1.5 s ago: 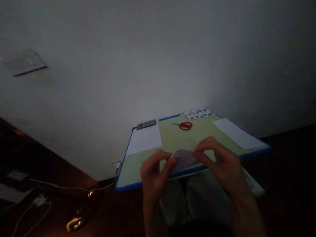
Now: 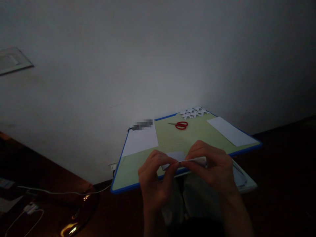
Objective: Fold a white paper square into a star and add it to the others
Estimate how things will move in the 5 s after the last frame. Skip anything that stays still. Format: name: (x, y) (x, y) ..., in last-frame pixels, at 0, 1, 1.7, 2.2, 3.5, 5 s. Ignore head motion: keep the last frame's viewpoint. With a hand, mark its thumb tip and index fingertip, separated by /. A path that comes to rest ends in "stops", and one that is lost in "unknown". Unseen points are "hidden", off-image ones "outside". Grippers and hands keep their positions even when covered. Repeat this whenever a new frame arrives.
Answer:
folded white paper: (179, 159) (184, 161) (183, 159) (182, 175) (189, 182) (189, 171)
left hand: (177, 163)/(178, 167) (176, 161)/(175, 165) (173, 156)/(171, 160) (174, 155)/(176, 163) (186, 161)/(187, 162) (187, 158)/(185, 166)
right hand: (182, 163)/(187, 164) (194, 154)/(191, 159) (189, 154)/(190, 153) (181, 161)/(182, 164) (182, 153)/(189, 163) (185, 153)/(195, 165)

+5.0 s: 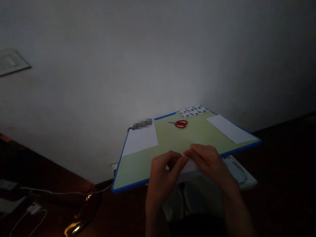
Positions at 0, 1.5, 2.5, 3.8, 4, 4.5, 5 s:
folded white paper: (189, 170) (190, 162) (190, 158) (192, 160) (196, 163) (191, 163) (185, 165)
left hand: (187, 157)/(185, 164) (179, 157)/(175, 148) (185, 156)/(177, 154) (184, 154)/(180, 157) (185, 158)/(180, 159) (184, 157)/(178, 160) (181, 151)/(180, 151)
right hand: (185, 151)/(195, 164) (193, 152)/(194, 135) (195, 152)/(200, 123) (195, 149)/(191, 144) (198, 153)/(193, 147) (192, 167)/(193, 157) (194, 156)/(180, 150)

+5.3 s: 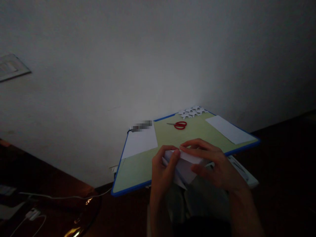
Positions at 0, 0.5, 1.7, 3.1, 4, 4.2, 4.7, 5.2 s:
folded white paper: (185, 166) (187, 165) (175, 143) (177, 158) (176, 160) (178, 159) (181, 160) (183, 163)
left hand: (179, 150)/(178, 153) (174, 150)/(175, 152) (165, 147)/(162, 141) (171, 147)/(170, 142) (165, 152)/(160, 150) (166, 154)/(161, 151) (172, 156)/(167, 155) (179, 160)/(177, 162)
right hand: (189, 167)/(180, 148) (197, 162)/(188, 146) (183, 150)/(185, 129) (181, 151)/(178, 147) (182, 152)/(180, 151) (184, 150)/(182, 149) (185, 153)/(183, 149) (185, 161)/(182, 153)

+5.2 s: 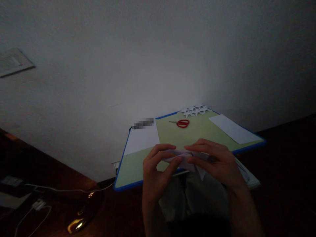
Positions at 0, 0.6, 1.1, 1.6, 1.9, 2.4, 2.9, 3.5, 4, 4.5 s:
folded white paper: (185, 161) (184, 162) (188, 165) (189, 168) (189, 169) (188, 167) (186, 162) stops
left hand: (181, 158)/(179, 160) (178, 156)/(173, 160) (183, 162)/(184, 160) (185, 160)/(187, 162) (185, 160)/(186, 163) (184, 159)/(186, 162) (181, 160)/(175, 153) (181, 155)/(174, 152) (177, 157)/(174, 155) (169, 151)/(167, 149)
right hand: (187, 159)/(185, 150) (188, 159)/(186, 153) (188, 162)/(182, 154) (187, 163)/(180, 153) (186, 163)/(183, 155) (186, 161)/(181, 157) (189, 154)/(188, 155) (190, 152)/(190, 154) (193, 150)/(193, 154) (194, 151)/(194, 153)

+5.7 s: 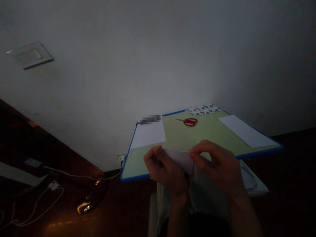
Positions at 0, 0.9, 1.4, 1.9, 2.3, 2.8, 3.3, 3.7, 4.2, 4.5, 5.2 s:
folded white paper: (182, 160) (191, 159) (187, 158) (188, 161) (188, 160) (192, 160) (192, 162) (188, 158) (181, 159) stops
left hand: (155, 147)/(159, 149) (170, 150)/(179, 153) (163, 146)/(172, 151) (160, 148)/(172, 155) (164, 148)/(176, 151) (168, 145)/(173, 146) (171, 144)/(175, 146) (167, 138)/(171, 141) (154, 141)/(157, 143) stops
right hand: (192, 153)/(192, 156) (192, 159)/(190, 149) (191, 157)/(190, 152) (191, 155)/(192, 156) (190, 153)/(190, 154) (193, 153)/(193, 153) (193, 153)/(194, 154) (192, 151)/(192, 151) (191, 170)/(185, 148) (190, 158)/(186, 152) (191, 148)/(190, 153)

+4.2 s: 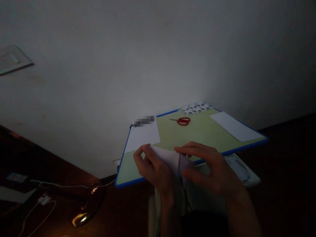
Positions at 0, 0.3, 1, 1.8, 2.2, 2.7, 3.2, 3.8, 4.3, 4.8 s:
folded white paper: (172, 162) (174, 163) (174, 162) (181, 149) (191, 135) (176, 135) (184, 151) (188, 166) (174, 163) (167, 149)
left hand: (145, 145)/(148, 147) (145, 147)/(149, 147) (145, 146)/(150, 147) (168, 142)/(169, 151) (192, 151)/(185, 153) (157, 140)/(162, 148) (172, 146)/(174, 153) (181, 155)/(182, 163) (160, 151)/(158, 162) (150, 141)/(152, 150)
right hand: (182, 173)/(175, 151) (180, 160)/(176, 154) (181, 150)/(181, 155) (190, 141)/(189, 143) (208, 133)/(207, 135) (184, 140)/(188, 141) (196, 143)/(200, 129) (188, 156)/(191, 161) (202, 157)/(205, 162) (191, 151)/(196, 122)

